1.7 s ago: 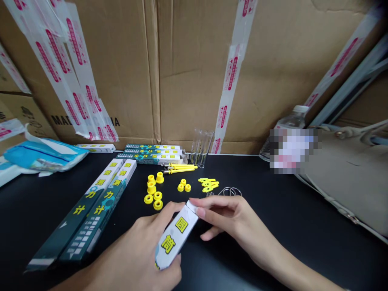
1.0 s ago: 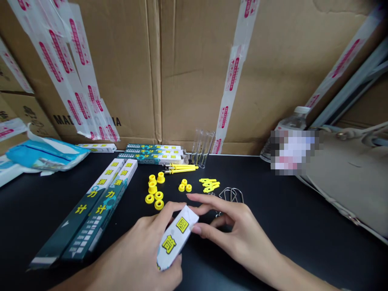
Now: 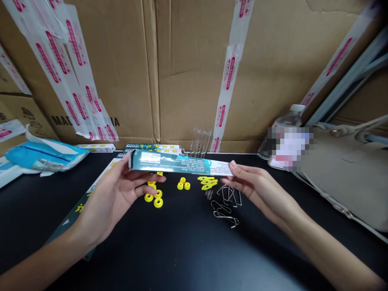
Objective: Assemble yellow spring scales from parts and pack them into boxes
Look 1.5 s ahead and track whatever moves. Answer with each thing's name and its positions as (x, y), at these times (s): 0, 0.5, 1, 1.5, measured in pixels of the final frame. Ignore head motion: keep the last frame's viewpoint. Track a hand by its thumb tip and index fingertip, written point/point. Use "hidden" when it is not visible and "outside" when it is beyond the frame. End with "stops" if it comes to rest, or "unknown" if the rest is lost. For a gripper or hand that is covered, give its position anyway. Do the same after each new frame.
long teal and white box: (181, 164) (187, 171) (198, 179) (206, 196)
left hand: (137, 153)/(152, 158) (146, 159)/(158, 158) (165, 182)/(166, 177) (183, 221)/(191, 192)
right hand: (224, 163)/(218, 167) (225, 165)/(219, 167) (229, 161)/(224, 166) (235, 156)/(231, 160)

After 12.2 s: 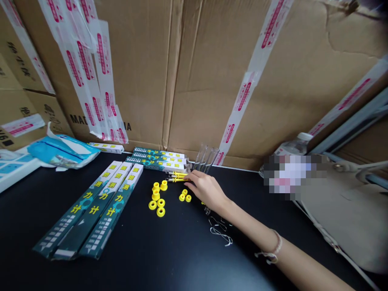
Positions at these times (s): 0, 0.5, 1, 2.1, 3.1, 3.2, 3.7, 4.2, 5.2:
yellow rod with metal spring: (183, 179) (183, 180) (187, 187) (176, 212) (186, 236) (188, 241) (190, 257) (176, 220) (178, 222)
yellow ring cap: (161, 212) (161, 212) (161, 212) (161, 212) (161, 212) (161, 212) (161, 212) (172, 213) (198, 214)
right hand: (187, 183)/(185, 181) (188, 182)/(187, 181) (195, 189)/(193, 189) (214, 205)/(209, 203) (216, 196)/(211, 194) (209, 201)/(204, 198) (185, 226)/(172, 215) (184, 228)/(175, 227) (200, 221)/(198, 202)

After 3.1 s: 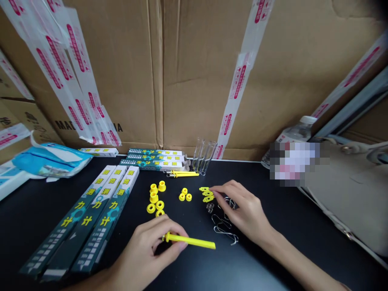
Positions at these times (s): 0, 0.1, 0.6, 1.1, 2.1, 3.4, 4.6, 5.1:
yellow rod with metal spring: (187, 240) (190, 246) (193, 264) (175, 225) (177, 226) (178, 228) (174, 216) (173, 214)
yellow ring cap: (160, 213) (160, 213) (160, 213) (171, 214) (199, 216) (189, 224) (164, 221) (162, 222)
left hand: (182, 238)/(186, 244) (182, 244)/(187, 248) (186, 266)/(187, 270) (177, 226)/(177, 230) (180, 226)/(179, 231) (181, 230)/(180, 235) (175, 219)/(175, 231) (174, 220)/(175, 224)
right hand: (217, 194)/(211, 192) (210, 200)/(204, 197) (185, 230)/(171, 219) (184, 231)/(175, 231) (201, 223)/(197, 203) (191, 236)/(187, 211) (228, 206)/(227, 207) (227, 234)/(227, 232)

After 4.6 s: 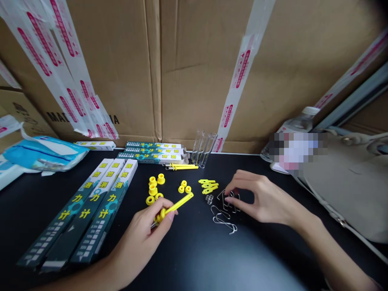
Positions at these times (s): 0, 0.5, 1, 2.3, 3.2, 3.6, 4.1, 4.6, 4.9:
yellow rod with metal spring: (173, 208) (172, 206) (174, 206) (174, 218) (176, 221) (176, 221) (176, 221) (172, 219) (172, 220)
yellow ring cap: (163, 213) (161, 214) (161, 214) (161, 227) (163, 229) (163, 230) (161, 231) stops
metal S-shaped hook: (226, 224) (226, 227) (224, 223) (201, 205) (204, 203) (202, 204) (205, 205) (199, 201) (192, 207)
left hand: (174, 211)/(174, 222) (173, 212)/(174, 216) (173, 208)/(174, 219) (176, 219)/(171, 231) (178, 222)/(172, 235) (175, 222)/(173, 237) (176, 222)/(177, 232) (175, 219)/(177, 223) (178, 219)/(180, 218)
right hand: (227, 197)/(226, 198) (226, 224)/(225, 222) (235, 221)/(229, 227) (199, 205)/(197, 201) (199, 204)/(200, 200) (200, 208)/(193, 189) (200, 210)/(199, 206) (207, 207)/(199, 198) (194, 218)/(195, 216)

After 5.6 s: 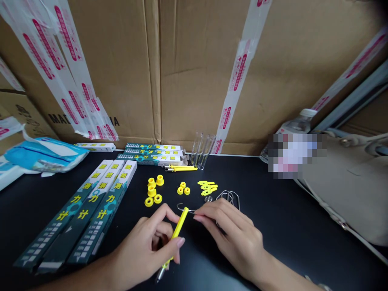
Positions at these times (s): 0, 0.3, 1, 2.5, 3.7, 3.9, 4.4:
yellow rod with metal spring: (174, 238) (173, 244) (171, 243) (173, 235) (167, 247) (166, 249) (172, 235)
yellow ring cap: (166, 264) (164, 271) (159, 266) (161, 246) (164, 257) (162, 261) hidden
metal S-shaped hook: (190, 211) (190, 214) (195, 217) (190, 214) (186, 217) stops
left hand: (183, 237)/(176, 230) (182, 244)/(177, 231) (188, 234)/(175, 236) (185, 231)/(171, 241) (187, 224)/(181, 248) (185, 220)/(179, 249) (188, 220)/(159, 275)
right hand: (200, 218)/(196, 217) (200, 221)/(192, 210) (198, 223)/(204, 241) (197, 220)/(202, 241) (192, 225)/(194, 235) (193, 227)/(195, 237) (190, 224)/(194, 239)

